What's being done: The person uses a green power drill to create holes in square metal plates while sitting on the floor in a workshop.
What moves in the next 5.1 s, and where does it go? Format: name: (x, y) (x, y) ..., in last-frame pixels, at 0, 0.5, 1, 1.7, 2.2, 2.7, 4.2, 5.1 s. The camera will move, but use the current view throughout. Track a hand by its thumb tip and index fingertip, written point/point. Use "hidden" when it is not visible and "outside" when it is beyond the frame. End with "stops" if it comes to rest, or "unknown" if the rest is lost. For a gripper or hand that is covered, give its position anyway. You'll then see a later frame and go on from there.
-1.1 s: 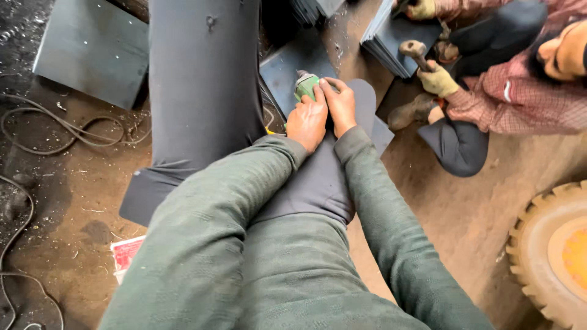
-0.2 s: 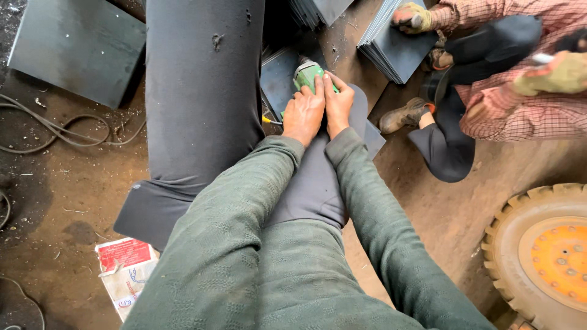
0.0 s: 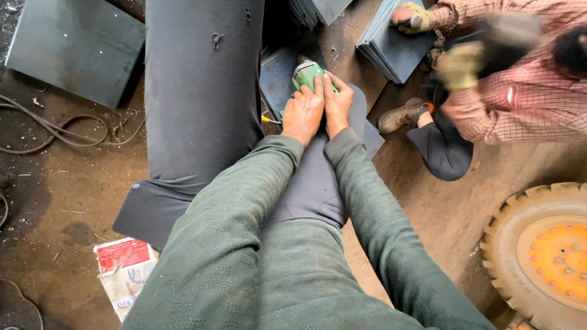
green power drill: (309, 78) (308, 74) (307, 77) (306, 75) (302, 82) hidden (336, 58) (330, 46)
left hand: (313, 99)/(314, 74) (311, 99)/(313, 71) (308, 105)/(312, 73) (305, 110)/(312, 76) (301, 73)/(309, 64) (306, 70)/(317, 53) (325, 76)/(336, 48) (320, 69)/(328, 39)
right hand: (325, 76)/(325, 72) (325, 73)/(324, 70) (323, 75)/(323, 72) (323, 76)/(322, 74) (323, 62)/(317, 59) (331, 60)/(331, 45) (323, 47)/(331, 31) (318, 31)/(323, 20)

